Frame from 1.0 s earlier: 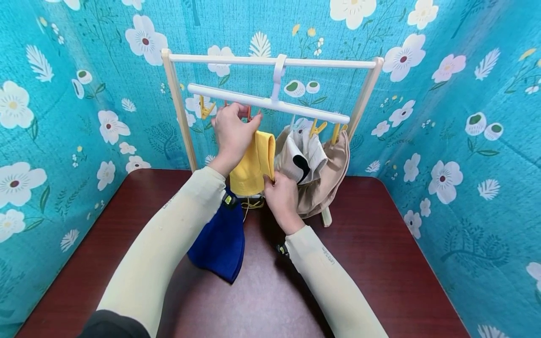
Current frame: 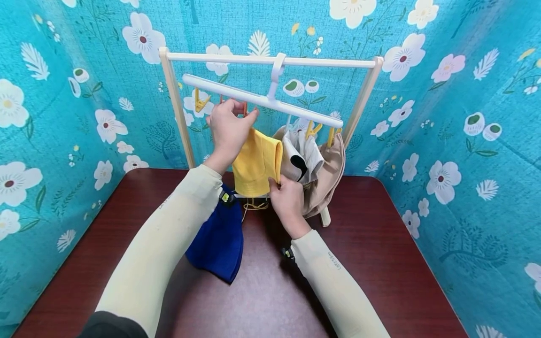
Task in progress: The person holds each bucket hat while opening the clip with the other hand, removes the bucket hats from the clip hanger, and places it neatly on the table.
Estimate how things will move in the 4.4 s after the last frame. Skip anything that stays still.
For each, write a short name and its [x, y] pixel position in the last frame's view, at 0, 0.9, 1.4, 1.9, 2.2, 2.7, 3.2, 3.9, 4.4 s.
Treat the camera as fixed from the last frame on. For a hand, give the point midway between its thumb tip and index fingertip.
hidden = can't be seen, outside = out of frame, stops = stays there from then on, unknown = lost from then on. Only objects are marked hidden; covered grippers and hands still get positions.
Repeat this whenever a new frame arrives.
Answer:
left hand: [258, 109] [257, 108] [257, 107] [248, 116] [247, 123] [245, 142] [235, 163] [230, 189] [231, 191]

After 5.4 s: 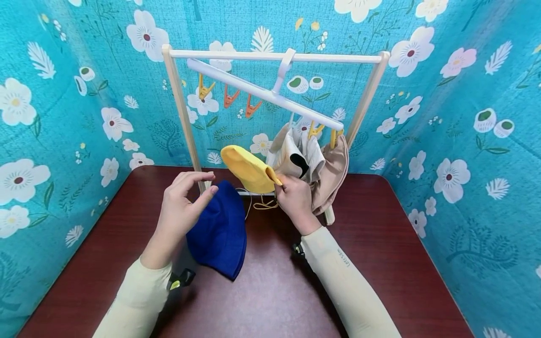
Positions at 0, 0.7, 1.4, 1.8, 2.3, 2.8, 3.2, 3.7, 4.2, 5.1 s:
yellow bucket hat: [249, 170] [244, 184] [243, 209] [239, 215] [237, 223] [235, 229] [236, 232] [236, 236] [236, 239] [236, 241]
left hand: [218, 182] [210, 178] [204, 176] [201, 175] [200, 176] [202, 178] [203, 178] [204, 179] [202, 179] [206, 180]
right hand: [277, 178] [274, 185] [267, 198] [267, 211] [269, 223] [268, 230] [269, 232] [269, 235] [270, 238] [271, 245]

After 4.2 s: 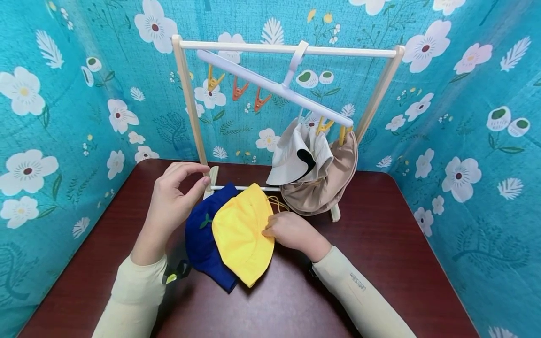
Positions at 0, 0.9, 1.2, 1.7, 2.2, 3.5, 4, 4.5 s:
yellow bucket hat: [243, 235] [245, 236] [265, 247] stops
left hand: [211, 173] [216, 175] [219, 177] [228, 180] [242, 187] [287, 137] [299, 121] [306, 117]
right hand: [276, 234] [277, 241] [281, 230] [289, 209] [303, 193] [306, 189] stops

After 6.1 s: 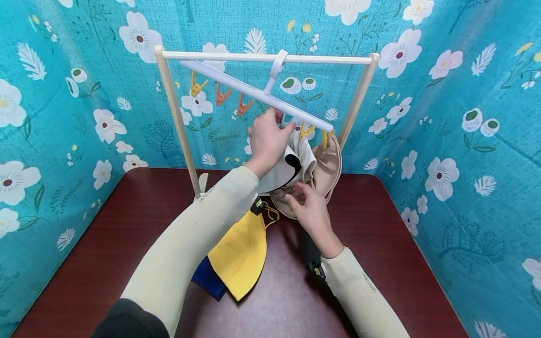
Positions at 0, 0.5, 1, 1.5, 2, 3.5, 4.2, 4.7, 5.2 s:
right hand: [294, 189] [294, 180] [294, 180] [293, 177] [293, 176] [297, 183] [298, 185] [299, 186] [301, 188]

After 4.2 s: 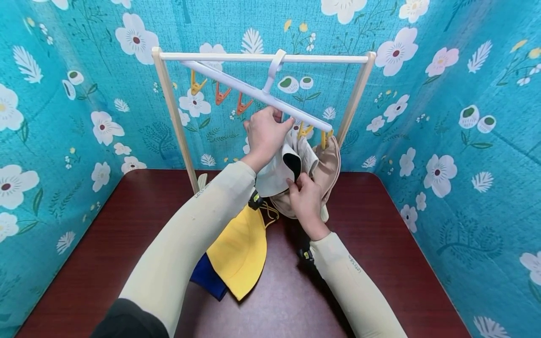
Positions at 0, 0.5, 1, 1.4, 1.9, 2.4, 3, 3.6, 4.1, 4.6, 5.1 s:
white bucket hat with black lining: [278, 171] [278, 172] [279, 172] [279, 173] [279, 173] [281, 173] [282, 175] [283, 180] stops
left hand: [294, 119] [294, 119] [294, 118] [294, 119] [294, 119] [294, 119] [294, 119] [294, 121] [296, 121] [289, 120] [280, 125]
right hand: [297, 184] [298, 186] [300, 188] [301, 190] [302, 191] [305, 193] [308, 195] [314, 199] stops

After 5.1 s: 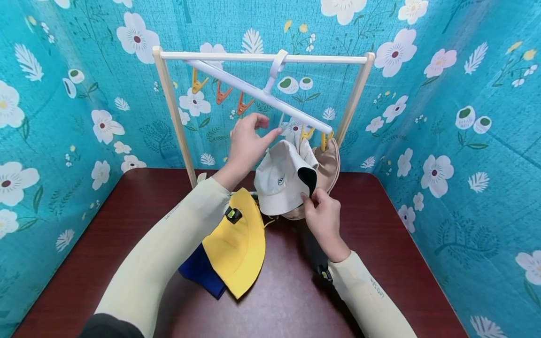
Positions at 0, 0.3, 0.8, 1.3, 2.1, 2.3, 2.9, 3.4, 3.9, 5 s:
white bucket hat with black lining: [282, 179] [283, 180] [282, 180] [281, 180] [278, 181] [277, 180] [273, 174] [268, 166] [256, 208] [250, 237]
left hand: [280, 125] [277, 130] [266, 144] [256, 166] [230, 193] [228, 197] [225, 197] [220, 194] [211, 188] [207, 186]
right hand: [312, 200] [312, 199] [311, 200] [309, 201] [305, 199] [304, 198] [303, 189] [300, 182] [297, 200] [285, 234]

